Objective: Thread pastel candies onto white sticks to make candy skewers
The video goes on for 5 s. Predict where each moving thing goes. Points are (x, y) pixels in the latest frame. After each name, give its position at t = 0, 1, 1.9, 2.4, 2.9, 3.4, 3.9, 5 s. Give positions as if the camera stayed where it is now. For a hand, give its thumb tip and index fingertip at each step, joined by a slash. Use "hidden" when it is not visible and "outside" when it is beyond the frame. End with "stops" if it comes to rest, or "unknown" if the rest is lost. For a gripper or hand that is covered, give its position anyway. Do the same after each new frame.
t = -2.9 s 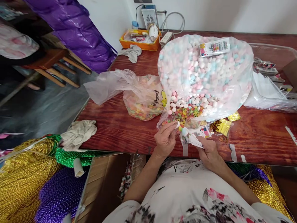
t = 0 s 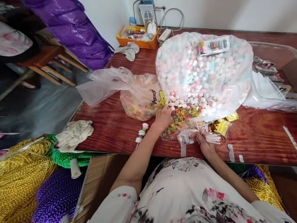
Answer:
candy skewer on white stick: (199, 129) (194, 127) (183, 129) (184, 129) (188, 131) (189, 129) (190, 128) (185, 130)
bundle of white sticks: (212, 139) (215, 137) (197, 138) (196, 143) (200, 138) (201, 136) (201, 135) (194, 142)
left hand: (169, 114)/(172, 114) (179, 106)/(182, 107) (176, 121)/(172, 112) (178, 124)/(177, 119) (183, 132)/(187, 129) (175, 116)/(180, 114) (179, 115)/(180, 114) (180, 126)/(176, 119)
right hand: (198, 133)/(191, 134) (200, 137)/(198, 138) (194, 140)/(186, 136) (193, 143)/(185, 136) (190, 140)/(183, 136) unknown

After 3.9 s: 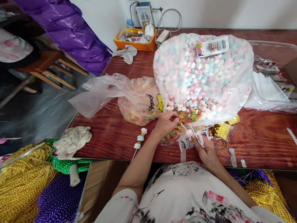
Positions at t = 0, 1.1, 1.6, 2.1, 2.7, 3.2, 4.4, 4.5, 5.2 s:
candy skewer on white stick: (189, 133) (183, 136) (189, 135) (200, 132) (201, 132) (198, 134) (183, 140) (181, 142) (187, 140)
bundle of white sticks: (200, 140) (193, 148) (202, 138) (215, 138) (214, 137) (211, 140) (193, 150) (190, 151) (198, 144)
left hand: (177, 119)/(178, 119) (178, 132)/(174, 124) (183, 133)/(179, 120) (178, 109)/(184, 106) (178, 108)/(182, 106) (179, 110)/(181, 106) (172, 130)/(170, 123) (173, 131)/(171, 125) (182, 142)/(186, 136)
right hand: (195, 142)/(191, 143) (193, 149)/(184, 144) (192, 140)/(193, 145) (202, 138)/(202, 143) (202, 138)/(201, 143) (201, 141)/(200, 146) (192, 152)/(184, 151) (190, 153)/(184, 154) (188, 145)/(187, 150)

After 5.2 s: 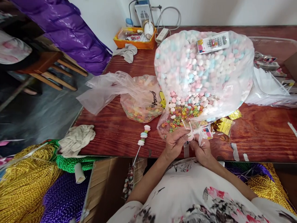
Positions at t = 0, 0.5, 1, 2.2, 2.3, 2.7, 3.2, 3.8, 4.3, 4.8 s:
candy skewer on white stick: (191, 135) (201, 127) (190, 131) (184, 137) (184, 138) (184, 139) (184, 139) (192, 136) (217, 125) (206, 130)
bundle of white sticks: (201, 139) (214, 135) (202, 137) (196, 143) (197, 143) (195, 144) (199, 142) (203, 138) (236, 134) (221, 137)
left hand: (186, 136)/(189, 131) (177, 110)/(180, 110) (180, 123)/(178, 119) (171, 129)/(169, 122) (171, 129)/(169, 121) (172, 132)/(173, 129) (172, 132)/(174, 131) (190, 133)/(190, 131) (192, 102)/(194, 103) (191, 101)/(191, 99)
right hand: (191, 140)/(191, 145) (204, 135)/(205, 142) (198, 139)/(194, 142) (192, 144)/(188, 148) (192, 144)/(189, 148) (191, 145)/(189, 150) (190, 144)/(190, 151) (195, 140)/(196, 147) (219, 130)/(219, 136) (210, 136)/(211, 143)

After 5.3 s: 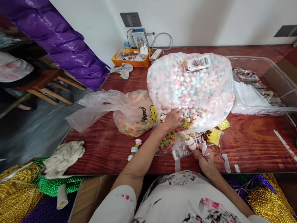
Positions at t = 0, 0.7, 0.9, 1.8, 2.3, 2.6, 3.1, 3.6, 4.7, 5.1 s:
candy skewer on white stick: (190, 142) (174, 149) (175, 149) (174, 144) (172, 148) (172, 149) (159, 154) (123, 149) stops
bundle of white sticks: (204, 149) (189, 157) (187, 157) (188, 151) (185, 155) (185, 153) (177, 157) (212, 146) (218, 155) (214, 158)
left hand: (182, 118)/(184, 116) (163, 141)/(163, 134) (167, 143)/(166, 137) (156, 143)/(154, 130) (165, 146)/(169, 139) (163, 146)/(167, 140) (154, 154)/(152, 141) (126, 144)/(125, 136) (167, 129)/(168, 133) (176, 119)/(178, 122)
right hand: (194, 149)/(196, 157) (186, 159)/(184, 162) (188, 160)/(183, 162) (184, 155)/(181, 159) (183, 157)/(180, 161) (182, 156)/(182, 164) (171, 163)/(172, 171) (195, 145)/(190, 143) (202, 149)/(197, 146) (200, 150)/(195, 146)

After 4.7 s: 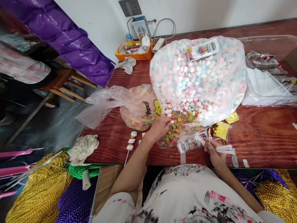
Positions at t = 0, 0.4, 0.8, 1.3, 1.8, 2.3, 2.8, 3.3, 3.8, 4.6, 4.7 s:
candy skewer on white stick: (202, 139) (201, 141) (197, 142) (178, 141) (177, 144) (177, 147) (183, 149) (189, 136) (181, 143) (177, 145) (178, 145)
bundle of white sticks: (225, 149) (220, 152) (216, 151) (191, 153) (196, 155) (193, 151) (196, 148) (203, 143) (190, 153) (188, 158) (189, 159)
left hand: (172, 123)/(172, 126) (181, 112)/(182, 116) (183, 117)/(183, 110) (171, 137)/(168, 131) (169, 144)/(174, 141) (171, 148)/(174, 142) (179, 158)/(185, 149) (169, 132)/(169, 134) (167, 136)/(166, 131) (167, 144)/(165, 141) (164, 143)/(162, 140)
right hand: (207, 143)/(202, 140) (205, 144)/(200, 140) (202, 146)/(196, 139) (191, 156)/(180, 142) (188, 154)/(179, 146) (180, 155)/(175, 153) (181, 153)/(179, 158) (191, 143)/(191, 148) (191, 153)/(181, 151) (190, 155)/(179, 147) (189, 155)/(179, 148)

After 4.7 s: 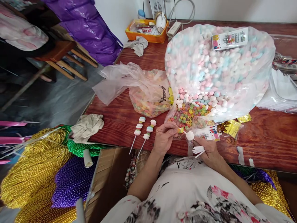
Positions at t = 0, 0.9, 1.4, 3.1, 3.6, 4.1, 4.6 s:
candy skewer on white stick: (189, 135) (189, 135) (196, 135) (209, 126) (205, 130) (201, 132) (198, 132)
bundle of white sticks: (199, 151) (200, 148) (204, 143) (216, 131) (219, 134) (212, 138) (205, 139)
left hand: (178, 130)/(175, 128) (180, 130)/(179, 123) (194, 136)/(193, 134) (191, 103)/(191, 104) (191, 103)/(193, 104) (185, 118)/(189, 114) (186, 123)/(184, 116)
right hand: (198, 147)/(189, 138) (198, 143)/(188, 138) (199, 142)/(191, 140) (210, 133)/(209, 140) (205, 136)/(201, 140) (203, 139)/(203, 147) (205, 141)/(195, 140)

